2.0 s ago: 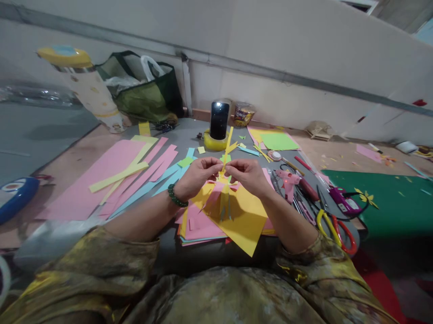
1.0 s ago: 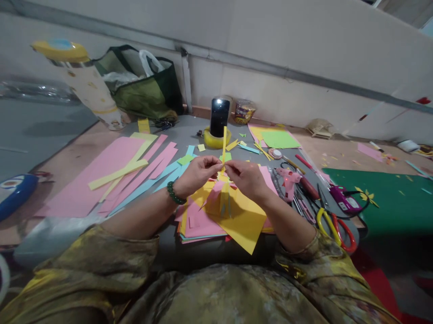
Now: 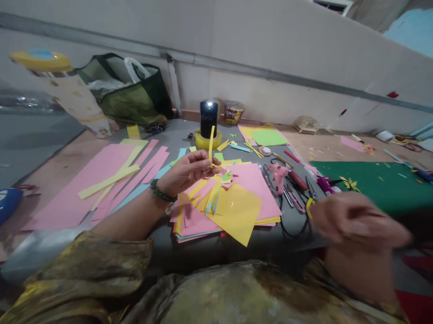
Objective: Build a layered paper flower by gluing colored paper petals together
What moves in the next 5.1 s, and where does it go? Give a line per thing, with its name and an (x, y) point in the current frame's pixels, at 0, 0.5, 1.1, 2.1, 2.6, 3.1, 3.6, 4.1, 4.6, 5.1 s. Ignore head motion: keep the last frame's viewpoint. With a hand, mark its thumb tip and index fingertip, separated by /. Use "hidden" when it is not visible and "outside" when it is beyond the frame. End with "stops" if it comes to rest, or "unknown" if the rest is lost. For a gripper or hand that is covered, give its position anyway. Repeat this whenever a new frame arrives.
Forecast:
narrow yellow paper strip: (211, 147) (218, 151) (215, 151) (228, 168) (226, 175) (224, 175) (224, 176) (223, 175) (223, 171) (224, 171)
left hand: (216, 164)/(207, 163) (221, 170)/(216, 168) (218, 166)/(210, 166) (230, 180)/(227, 170) (230, 175)/(225, 178) (229, 173)/(223, 179) stops

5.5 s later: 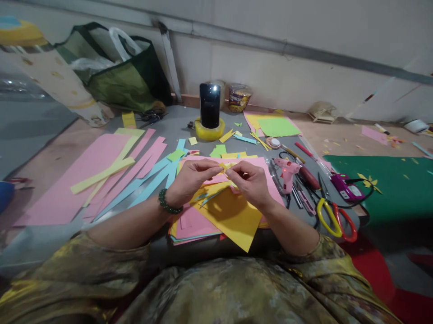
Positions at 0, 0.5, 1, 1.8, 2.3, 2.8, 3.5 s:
narrow yellow paper strip: (225, 168) (224, 169) (221, 169) (222, 168) (220, 167) (222, 169) (234, 195)
left hand: (228, 169)/(224, 172) (228, 171)/(224, 173) (225, 164)/(218, 166) (223, 164)/(219, 168) (223, 163)/(218, 165) (222, 164)/(217, 168) (244, 196)/(232, 200)
right hand: (226, 170)/(229, 179) (224, 172)/(227, 180) (220, 176)/(226, 185) (224, 173)/(226, 179) (218, 176)/(230, 184) (218, 177)/(226, 180) (238, 186)/(238, 190)

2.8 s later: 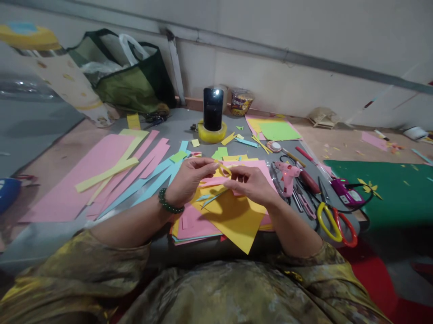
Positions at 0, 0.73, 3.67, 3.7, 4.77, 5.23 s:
narrow yellow paper strip: (224, 170) (235, 196) (234, 208) stops
bunch of thin colored paper strips: (211, 193) hidden (209, 181) stops
pink hot glue gun: (289, 174) (289, 174) (269, 213) stops
left hand: (225, 166)/(220, 170) (246, 197)/(233, 201) (228, 205)/(232, 202) stops
right hand: (220, 178)/(228, 182) (240, 187)/(240, 192) (266, 227)/(259, 222) (266, 226)/(260, 223) (267, 225)/(260, 222) (266, 225)/(257, 217)

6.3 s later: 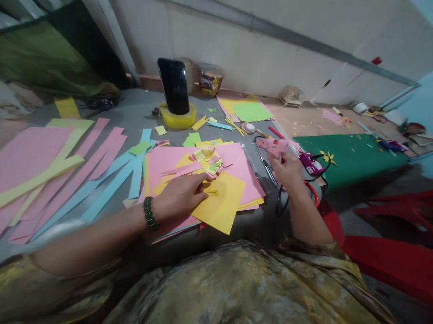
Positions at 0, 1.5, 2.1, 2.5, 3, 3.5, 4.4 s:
narrow yellow paper strip: (211, 192) (206, 193) (180, 154) (184, 156) (199, 161) stops
bunch of thin colored paper strips: (183, 170) (183, 172) (186, 187) (185, 186) (185, 185) (184, 187) (182, 187)
pink hot glue gun: (275, 148) (266, 153) stops
left hand: (204, 192)/(210, 183) (202, 193)/(198, 196) (199, 157)/(183, 160) (199, 157)/(188, 160) (202, 159)/(199, 155) (205, 160)/(196, 165) (206, 163)/(200, 163)
right hand: (267, 152)/(272, 163) (235, 187)/(224, 181) (198, 186)/(200, 172) (192, 164)/(195, 168) (198, 158)/(201, 164) (197, 161)/(197, 168) (200, 164)/(196, 173)

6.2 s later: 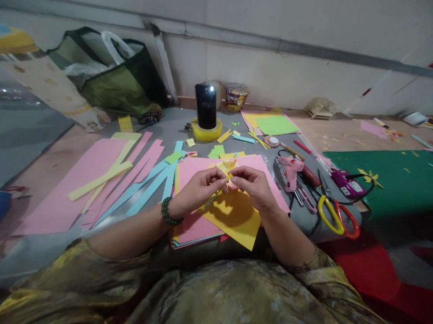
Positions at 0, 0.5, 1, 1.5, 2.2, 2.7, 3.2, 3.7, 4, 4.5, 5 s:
narrow yellow paper strip: (227, 176) (227, 175) (227, 176) (227, 176) (228, 174) (223, 175) (228, 180) (228, 179) (223, 175) (221, 195) (218, 201)
bunch of thin colored paper strips: (211, 198) (212, 197) (212, 198) (210, 200) (205, 199) (203, 200) (209, 202) (207, 204) (213, 195) (219, 203) (224, 209)
pink hot glue gun: (292, 168) (292, 168) (292, 168) (292, 168) (292, 168) (292, 168) (292, 168) (292, 168) (292, 168) (292, 165) (270, 170)
left hand: (237, 180)/(228, 186) (235, 182)/(227, 184) (235, 185)/(228, 186) (232, 184)/(227, 187) (218, 152)/(223, 176) (227, 188)/(226, 170) (232, 188)/(229, 173) (238, 188)/(229, 186) (229, 182)/(221, 184) (222, 200)/(218, 203) (213, 209)/(212, 214)
right hand: (227, 179)/(228, 176) (225, 176)/(231, 180) (226, 176)/(231, 181) (226, 177)/(234, 168) (237, 169)/(242, 160) (227, 199)/(224, 194) (226, 190)/(231, 181) (232, 184)/(238, 176) (265, 177)/(264, 177) (284, 171)/(287, 179) (260, 183)/(253, 180)

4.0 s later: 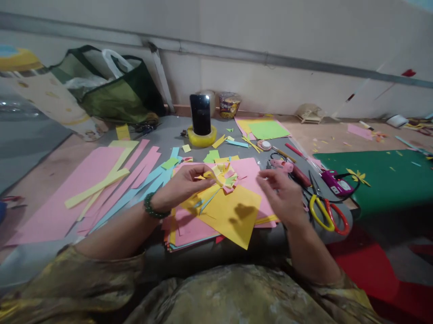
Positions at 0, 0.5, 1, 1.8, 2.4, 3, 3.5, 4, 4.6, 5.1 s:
narrow yellow paper strip: (216, 177) (216, 198) (212, 203) (213, 197) (213, 198) (213, 199) stops
bunch of thin colored paper strips: (207, 197) (213, 204) (219, 211) stops
pink hot glue gun: (283, 166) (283, 167) (259, 171) (232, 176) (232, 179) (239, 175) (230, 180) (290, 151) (237, 183) (237, 184)
left hand: (221, 184)/(214, 186) (216, 202)/(212, 205) (207, 210)/(206, 216) (202, 208)/(206, 210) (203, 209)/(206, 211) (202, 209)/(208, 211) (204, 209)/(206, 212) stops
right hand: (255, 178)/(256, 179) (276, 173)/(279, 180) (250, 183)/(244, 181) (227, 187)/(244, 193) (226, 191)/(243, 198) (232, 188)/(250, 199) (228, 190)/(242, 198) (271, 162)/(269, 162) (232, 193)/(244, 202) (238, 194)/(257, 200)

